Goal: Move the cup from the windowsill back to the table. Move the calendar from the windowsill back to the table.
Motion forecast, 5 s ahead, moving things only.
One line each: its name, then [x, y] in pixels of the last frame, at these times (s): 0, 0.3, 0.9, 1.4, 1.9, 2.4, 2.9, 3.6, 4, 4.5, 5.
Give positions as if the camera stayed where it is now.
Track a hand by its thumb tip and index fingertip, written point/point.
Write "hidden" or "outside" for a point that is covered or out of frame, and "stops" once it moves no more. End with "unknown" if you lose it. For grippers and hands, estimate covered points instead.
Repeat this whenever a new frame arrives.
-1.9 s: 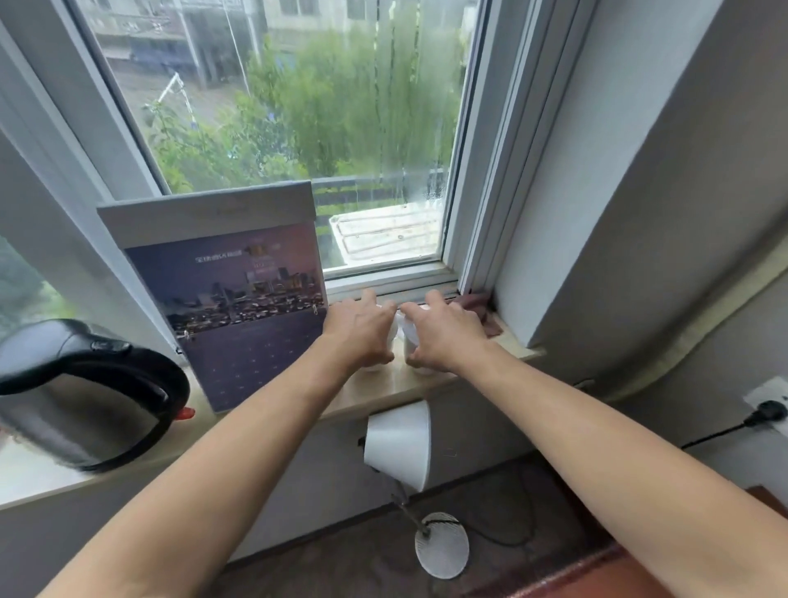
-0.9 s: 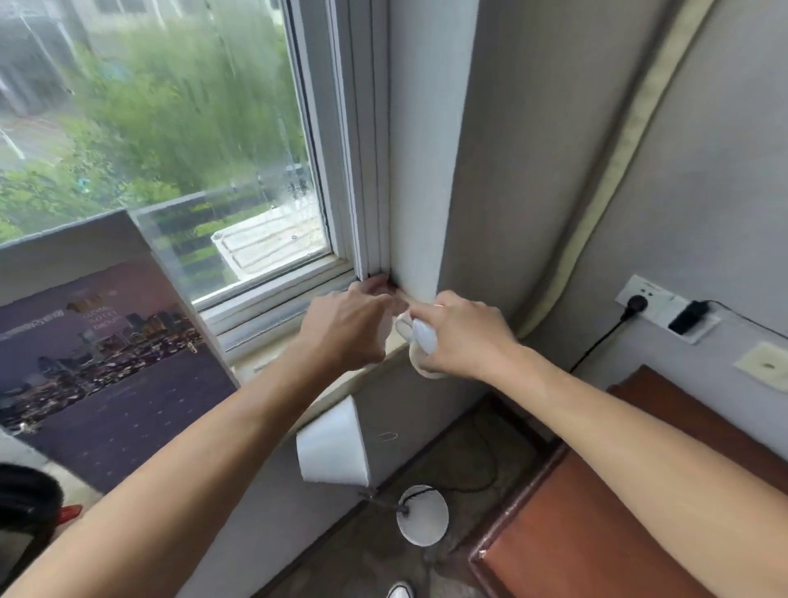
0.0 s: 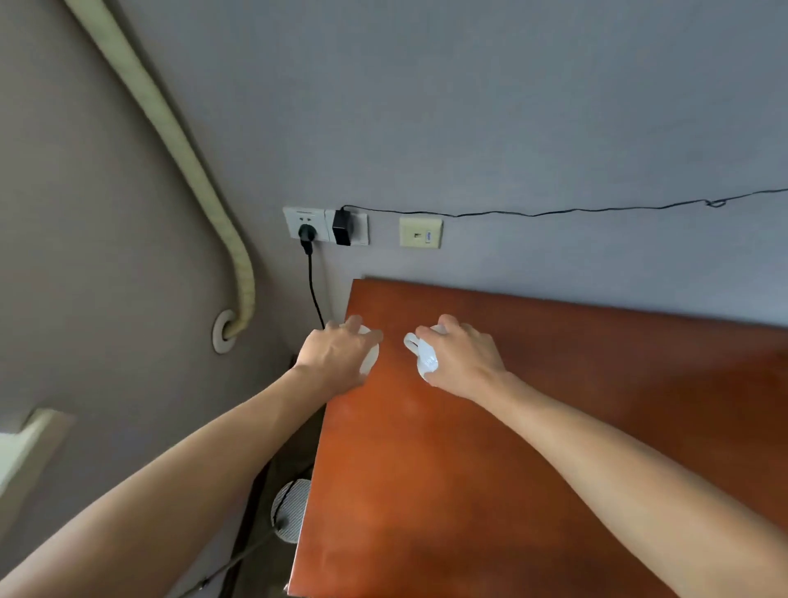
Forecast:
white lidded cup: [366, 351] [383, 340] [383, 361] [383, 361] [381, 363] [381, 361] stops
white lidded cup: [427, 354] [431, 332] [427, 365] [422, 359] [424, 357] [425, 368] stops
left hand: [365, 370]/[379, 332] [380, 353]/[401, 326] [379, 377]/[401, 346] [383, 384]/[400, 339] [369, 391]/[388, 331] [381, 386]/[370, 329] [373, 390]/[359, 378] [367, 384]/[367, 396] [370, 382]/[371, 391] [369, 378]/[372, 381] [362, 398]/[348, 377]
right hand: [430, 367]/[421, 337] [435, 346]/[422, 317] [430, 385]/[422, 356] [416, 378]/[419, 340] [413, 373]/[422, 338] [432, 387]/[420, 348] [437, 397]/[430, 328] [432, 391]/[437, 341] [438, 397]/[432, 344] [450, 393]/[429, 343] [457, 387]/[451, 334]

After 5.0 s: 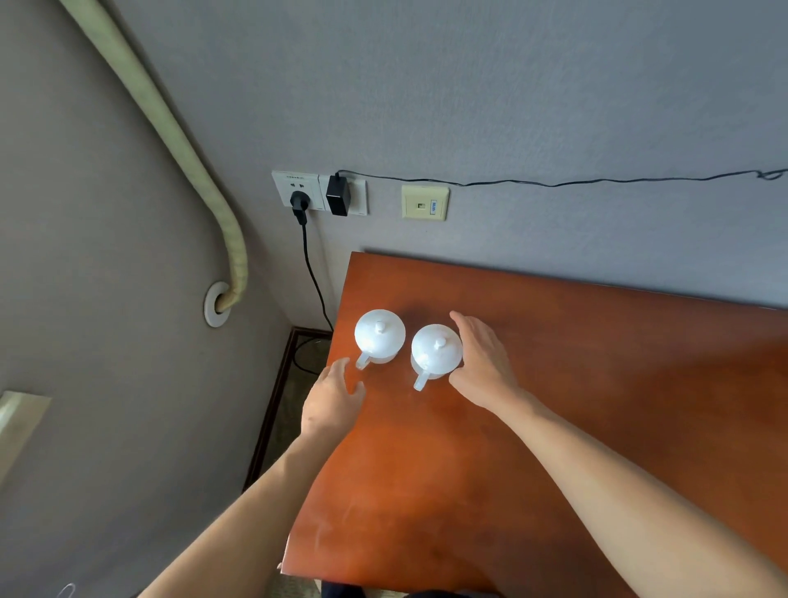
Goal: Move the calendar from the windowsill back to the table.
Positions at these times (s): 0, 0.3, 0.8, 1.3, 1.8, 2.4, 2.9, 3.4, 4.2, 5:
purple desk calendar: hidden hidden hidden hidden hidden hidden hidden hidden [553, 570] outside
left hand: [360, 380]/[346, 357] [344, 397]/[319, 354] [141, 518]/[83, 465] outside unknown
right hand: [460, 372]/[456, 316] [414, 398]/[416, 346] [178, 492]/[168, 420] outside unknown

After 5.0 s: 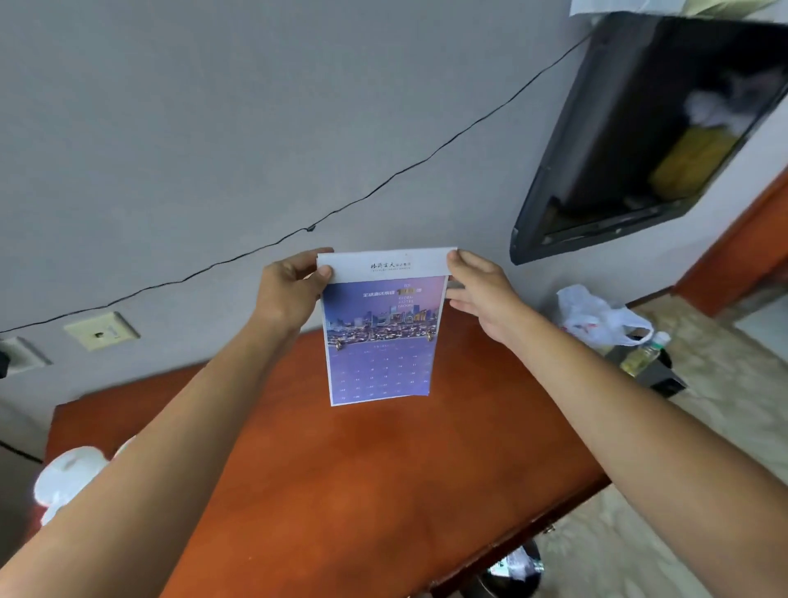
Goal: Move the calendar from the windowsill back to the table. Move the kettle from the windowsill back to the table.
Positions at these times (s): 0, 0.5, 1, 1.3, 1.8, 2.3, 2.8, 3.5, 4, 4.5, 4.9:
purple desk calendar: [383, 327] [434, 300] [433, 285] [430, 291] [427, 291] [427, 293] stops
left hand: [325, 274]/[330, 258] [390, 248]/[393, 244] [403, 235]/[409, 241] [407, 242]/[412, 246] [407, 237]/[418, 246] [412, 236]/[411, 258] [409, 280]/[375, 263] outside unknown
right hand: [446, 254]/[440, 253] [489, 231]/[482, 233] [479, 222]/[474, 225] [475, 229]/[469, 234] [474, 228]/[470, 233] [478, 224]/[472, 231] [440, 269]/[428, 247] outside unknown

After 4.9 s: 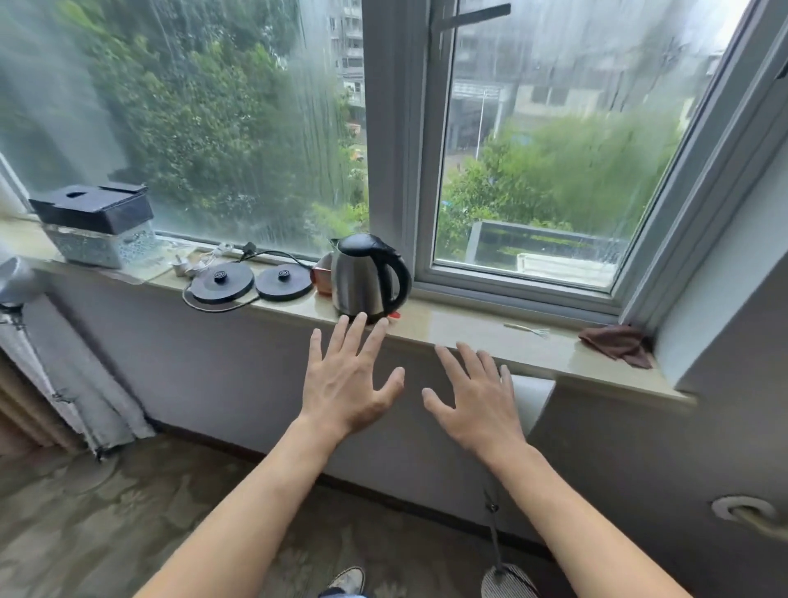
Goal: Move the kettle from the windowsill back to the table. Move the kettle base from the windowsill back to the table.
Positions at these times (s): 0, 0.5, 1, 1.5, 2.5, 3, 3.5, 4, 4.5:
steel kettle with black lid and handle: [366, 277] [366, 277] [366, 281] [364, 280] [596, 412] outside outside outside outside
left hand: [401, 367]/[382, 313] [351, 268]/[330, 229] [352, 277]/[348, 238] [351, 276]/[354, 240] [576, 414]/[625, 351] outside outside outside outside
right hand: [425, 386]/[439, 341] [377, 272]/[394, 241] [390, 275]/[389, 261] [393, 281]/[391, 269] [663, 475]/[679, 469] outside outside outside outside

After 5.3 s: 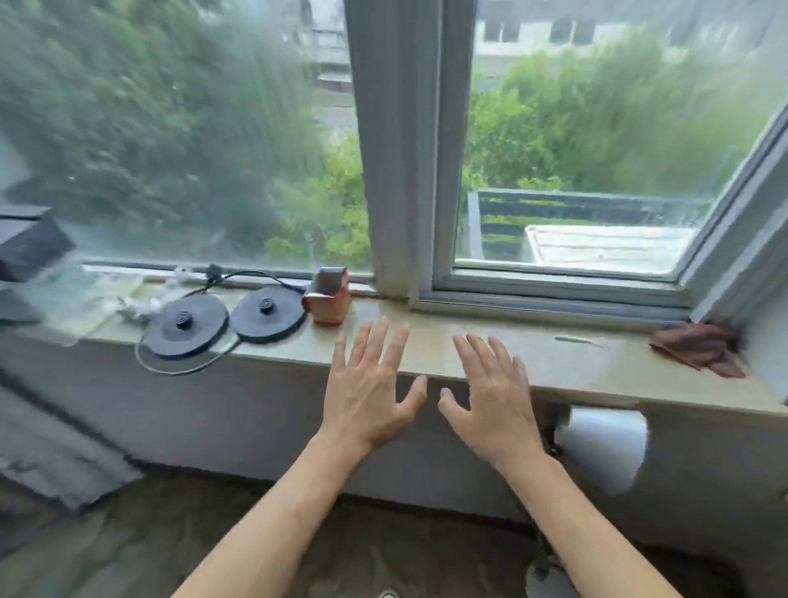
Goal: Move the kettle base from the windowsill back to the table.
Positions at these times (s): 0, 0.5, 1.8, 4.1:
round black kettle base with cord: [267, 312] [267, 312] [249, 293] [588, 334]
left hand: [422, 377]/[402, 321] [232, 357]/[208, 324] [189, 375]/[176, 377] [286, 110]/[278, 102]
right hand: [443, 391]/[457, 337] [274, 363]/[276, 318] [215, 319]/[251, 275] [522, 354]/[628, 291]

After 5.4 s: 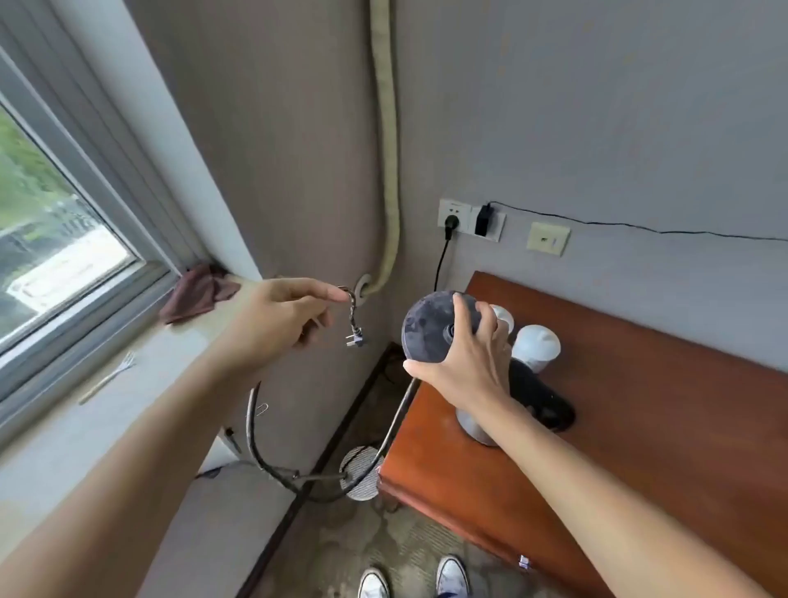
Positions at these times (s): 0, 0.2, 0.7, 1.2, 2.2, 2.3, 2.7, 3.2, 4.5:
steel kettle with black lid and handle: [505, 407] [505, 407] [505, 407] [505, 407] [505, 407] [505, 407] [505, 407] [499, 399] [548, 258]
round black kettle base with cord: [441, 329] [477, 306] [518, 256] [520, 275] [516, 283] [516, 286] stops
left hand: [317, 303]/[345, 301] [350, 277]/[378, 274] [372, 239]/[385, 230] [397, 264]/[407, 259] [430, 281]/[438, 271] [436, 283]/[444, 270] [460, 331]/[469, 318] [467, 358]/[480, 359] [517, 234]/[529, 225]
right hand: [405, 365]/[457, 297] [438, 331]/[502, 281] [484, 255]/[540, 265] [488, 280]/[541, 285] [539, 290]/[550, 288] [548, 297]/[554, 290] [572, 399]/[550, 373] [545, 422]/[556, 416] [593, 268]/[589, 261]

